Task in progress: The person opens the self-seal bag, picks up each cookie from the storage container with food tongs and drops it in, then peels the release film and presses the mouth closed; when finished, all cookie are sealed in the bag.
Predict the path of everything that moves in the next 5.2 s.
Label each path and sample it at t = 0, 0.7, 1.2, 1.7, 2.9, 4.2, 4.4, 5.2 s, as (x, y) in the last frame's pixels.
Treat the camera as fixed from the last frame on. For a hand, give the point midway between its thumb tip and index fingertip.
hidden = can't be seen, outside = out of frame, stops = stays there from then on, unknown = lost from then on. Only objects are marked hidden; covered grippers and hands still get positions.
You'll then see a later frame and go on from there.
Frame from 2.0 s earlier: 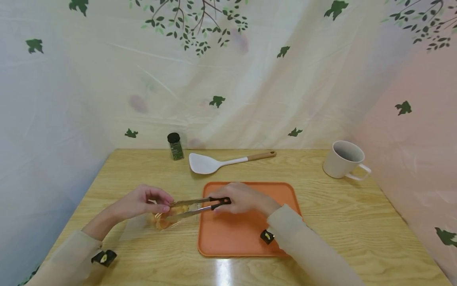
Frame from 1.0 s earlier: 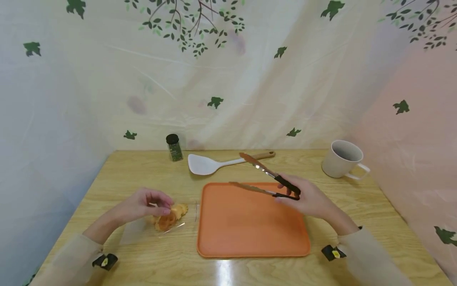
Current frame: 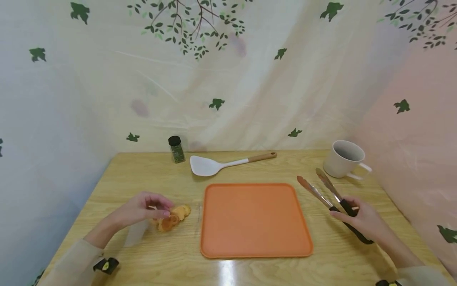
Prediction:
clear self-seal bag with cookies: (171, 219) (170, 219) (170, 219) (170, 218) (171, 217) (174, 214) (176, 211) (184, 195)
left hand: (171, 211) (170, 210) (171, 210) (172, 208) (194, 194) (191, 191) (188, 186) (188, 169)
right hand: (336, 206) (339, 206) (339, 206) (322, 193) (198, 230) (202, 212) (203, 210) (210, 188)

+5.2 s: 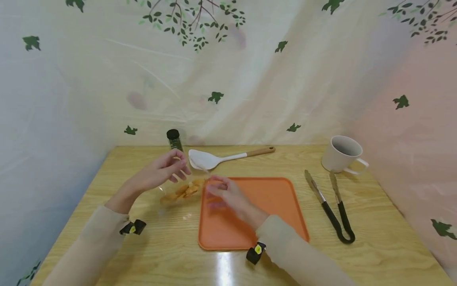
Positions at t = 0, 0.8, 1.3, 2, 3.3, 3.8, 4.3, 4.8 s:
clear self-seal bag with cookies: (182, 189) (226, 176) (248, 208) (241, 207) (243, 211) stops
left hand: (187, 163) (201, 153) (223, 178) (218, 176) (228, 177) (229, 180) stops
right hand: (208, 182) (250, 158) (267, 177) (259, 172) (229, 174) (230, 177) (236, 174) (236, 177)

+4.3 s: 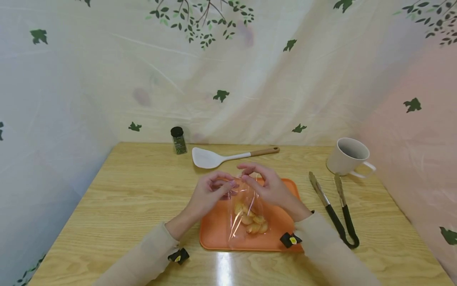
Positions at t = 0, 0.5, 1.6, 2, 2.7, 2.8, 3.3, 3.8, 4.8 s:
right hand: (241, 174) (241, 177) (240, 183) stops

